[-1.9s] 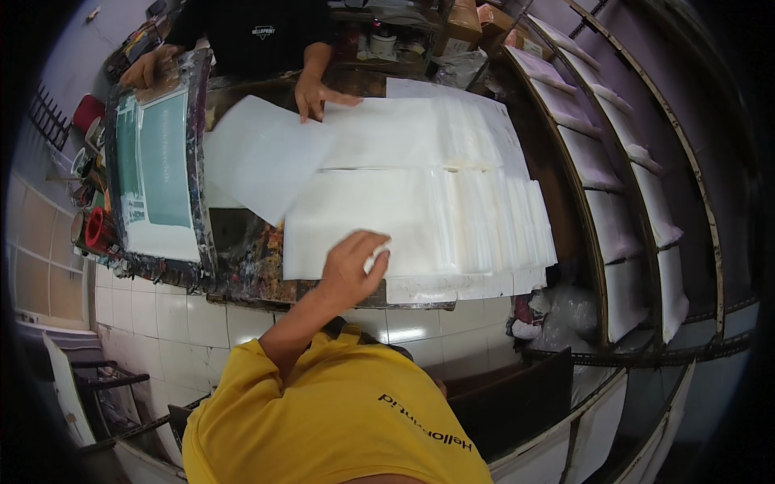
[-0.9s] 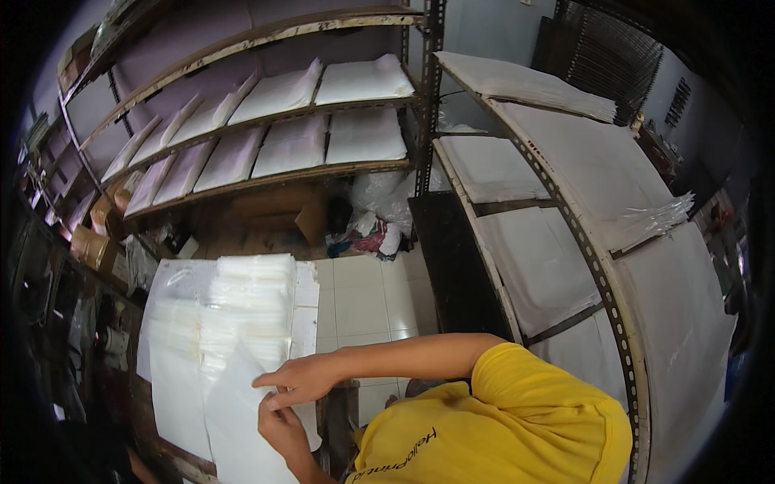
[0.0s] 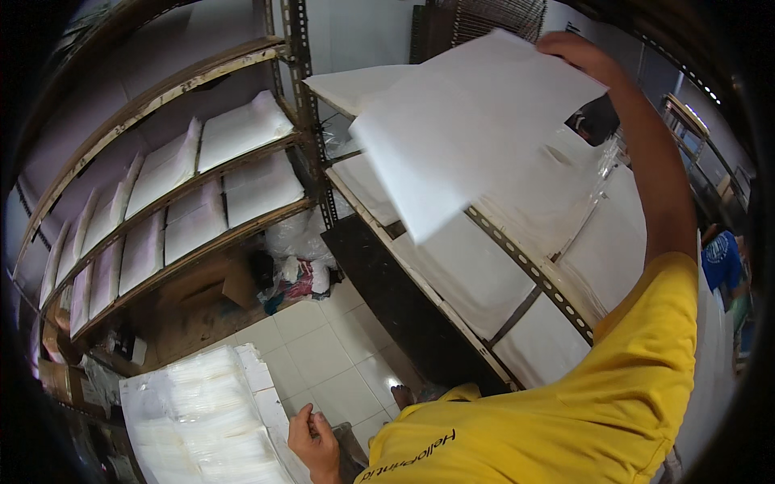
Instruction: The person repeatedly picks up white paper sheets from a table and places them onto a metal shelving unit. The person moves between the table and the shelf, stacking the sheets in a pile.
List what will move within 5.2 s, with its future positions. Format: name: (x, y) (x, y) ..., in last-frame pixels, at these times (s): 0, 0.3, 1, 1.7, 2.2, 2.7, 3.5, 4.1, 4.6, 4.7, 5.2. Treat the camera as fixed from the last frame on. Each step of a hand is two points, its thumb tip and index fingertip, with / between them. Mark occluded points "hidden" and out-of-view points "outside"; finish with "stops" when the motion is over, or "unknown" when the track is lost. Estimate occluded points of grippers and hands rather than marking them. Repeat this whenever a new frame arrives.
white printed sheet: (466, 127) (542, 129) (536, 138) (538, 137) (517, 137) hidden hidden hidden hidden hidden hidden
white printed sheet: hidden hidden hidden hidden hidden hidden outside (383, 223) (500, 167) (498, 167) (493, 169)
left hand: (317, 415)/(309, 406) (323, 394)/(317, 385) (351, 387)/(345, 377) (354, 394)/(349, 385) (353, 411)/(349, 402) (288, 480)/(274, 481) outside (308, 458)/(300, 449) (325, 432)/(317, 423) (329, 432)/(322, 423) (334, 437)/(328, 429)
right hand: (543, 51)/(537, 48) (606, 119)/(608, 125) (603, 149)/(609, 154) (576, 165)/(587, 165) (575, 180)/(591, 182) (378, 146)/(376, 129) outside/(278, 483) (463, 59)/(454, 61) (578, 155)/(582, 159) (577, 160)/(582, 165) (561, 123)/(569, 127)

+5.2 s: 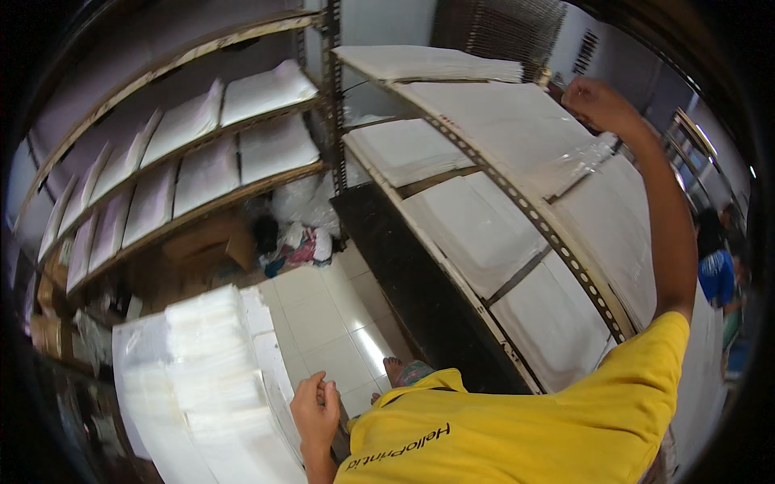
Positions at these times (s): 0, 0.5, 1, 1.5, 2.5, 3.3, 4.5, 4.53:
white printed sheet: outside outside outside outside (304, 450) (388, 376) (389, 418) (389, 414)
left hand: (331, 384)/(325, 375) (325, 428)/(311, 424) outside outside (331, 429)/(321, 428) outside (269, 463)/(255, 460) (268, 467)/(254, 462)
right hand: (565, 100)/(572, 106) (187, 321)/(151, 292) (360, 340)/(365, 343) (399, 349)/(399, 349) (319, 396)/(320, 397) (402, 327)/(400, 327) (401, 403)/(393, 398) (398, 408)/(388, 403)

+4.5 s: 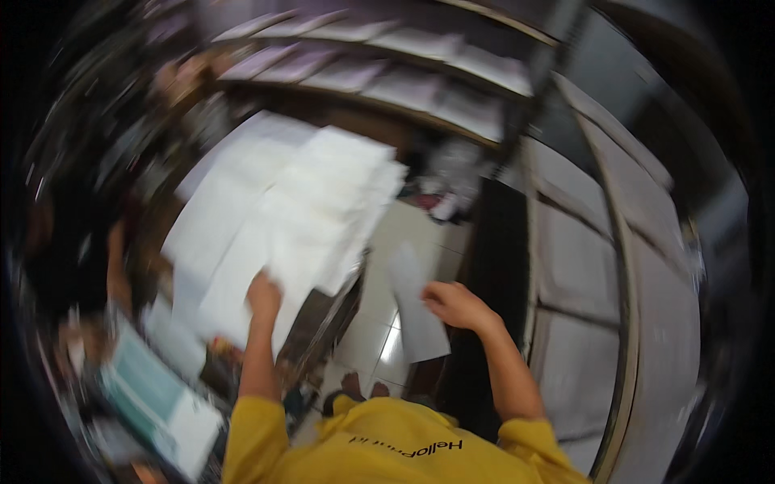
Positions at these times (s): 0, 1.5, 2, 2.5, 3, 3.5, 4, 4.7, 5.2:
white printed sheet: (418, 305) (681, 351) hidden hidden hidden (692, 357) stops
white printed sheet: (230, 290) (408, 354) (452, 321) (459, 326) (519, 273) (688, 259) (655, 337) (655, 311) (655, 311)
white printed sheet: (173, 339) (173, 339) (173, 339) (173, 339) (219, 294) (251, 267) (319, 282) (452, 330) (346, 349)
left hand: (271, 282)/(265, 270) (401, 356)/(407, 342) (437, 355)/(437, 344) (397, 340)/(382, 317) (277, 294)/(267, 284) (270, 276)/(267, 255) (381, 283)/(380, 271) (445, 317)/(454, 307) (441, 338)/(443, 310)
right hand: (430, 304)/(425, 297) (700, 392)/(699, 394) (662, 287)/(658, 259) (482, 306)/(487, 306) (613, 246)/(612, 228) unknown

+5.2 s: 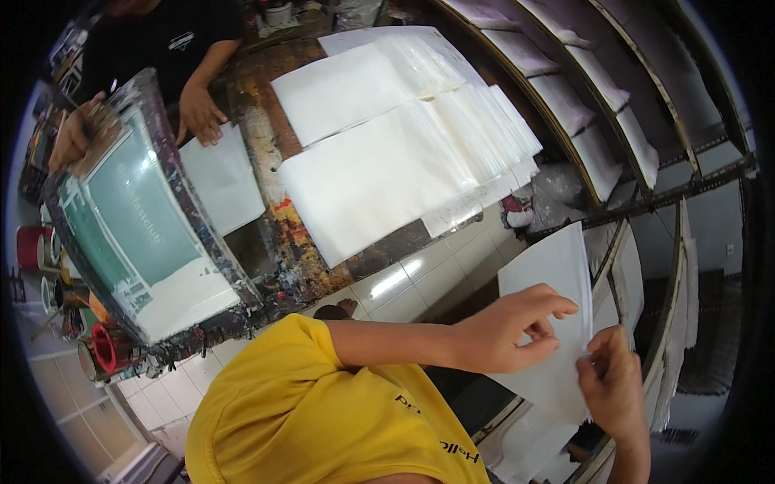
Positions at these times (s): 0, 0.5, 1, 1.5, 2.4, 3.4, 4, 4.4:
white printed sheet: (545, 315) (539, 342) (566, 366) (618, 434) outside hidden hidden hidden
white printed sheet: (224, 179) (224, 179) (316, 217) (316, 187) (451, 303) (513, 441) (562, 446) outside
white printed sheet: hidden hidden (244, 195) (244, 195) (244, 195) (244, 195) (244, 195) (286, 166)
left hand: (549, 340)/(569, 319) (385, 238)/(380, 223) (393, 244)/(379, 226) (377, 241)/(376, 217) (463, 363)/(468, 354) (464, 475)/(468, 471) (436, 350)/(435, 335) (342, 207)/(337, 182)
right hand: (587, 364)/(598, 350) (637, 370)/(642, 357) (628, 402)/(634, 391) (651, 418)/(659, 406) unknown

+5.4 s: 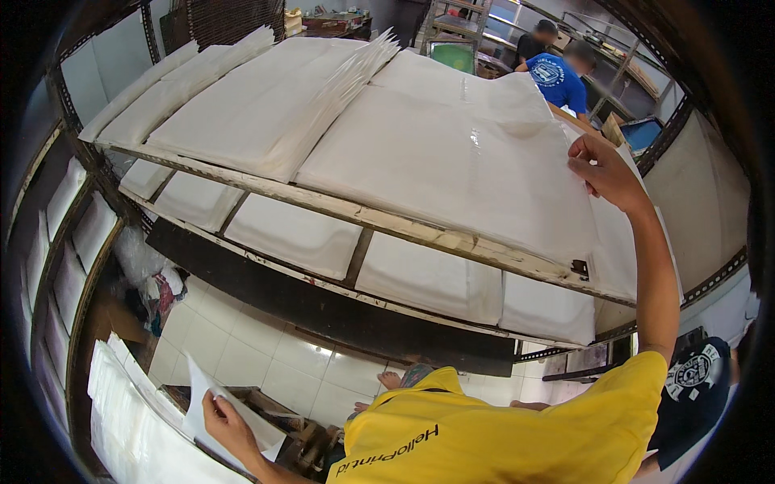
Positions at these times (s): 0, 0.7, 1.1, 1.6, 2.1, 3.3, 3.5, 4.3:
white printed sheet: (466, 163) hidden hidden hidden (407, 155) stops
white printed sheet: (224, 417) (302, 393) (321, 402) (450, 102) (574, 137) hidden hidden hidden
left hand: (216, 398)/(209, 392) (355, 401)/(341, 394) (278, 447)/(262, 443) (281, 399)/(276, 396) (378, 356)/(374, 356) (328, 381)/(321, 382) (277, 413)/(271, 415) (203, 452)/(209, 459)
right hand: (574, 161)/(577, 158) (331, 400)/(331, 373) (296, 327)/(279, 328) (568, 17)/(562, 13) (626, 132)/(627, 133) unknown

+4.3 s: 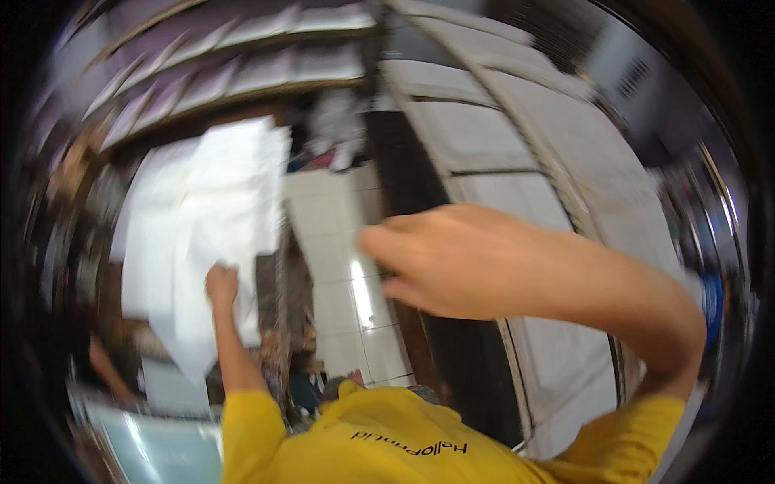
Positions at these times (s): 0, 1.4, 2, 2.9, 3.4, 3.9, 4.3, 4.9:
white printed sheet: (200, 302) (633, 432) (626, 438) hidden hidden hidden hidden hidden
white printed sheet: (173, 387) (173, 387) (173, 387) (173, 387) (220, 325) (223, 306) (296, 266) (475, 347)
left hand: (233, 269)/(227, 277) (436, 357)/(426, 355) (425, 360)/(416, 359) (370, 312)/(365, 310) (247, 254)/(234, 251) (233, 239)/(230, 244) (375, 282)/(372, 276) (441, 382)/(444, 371)

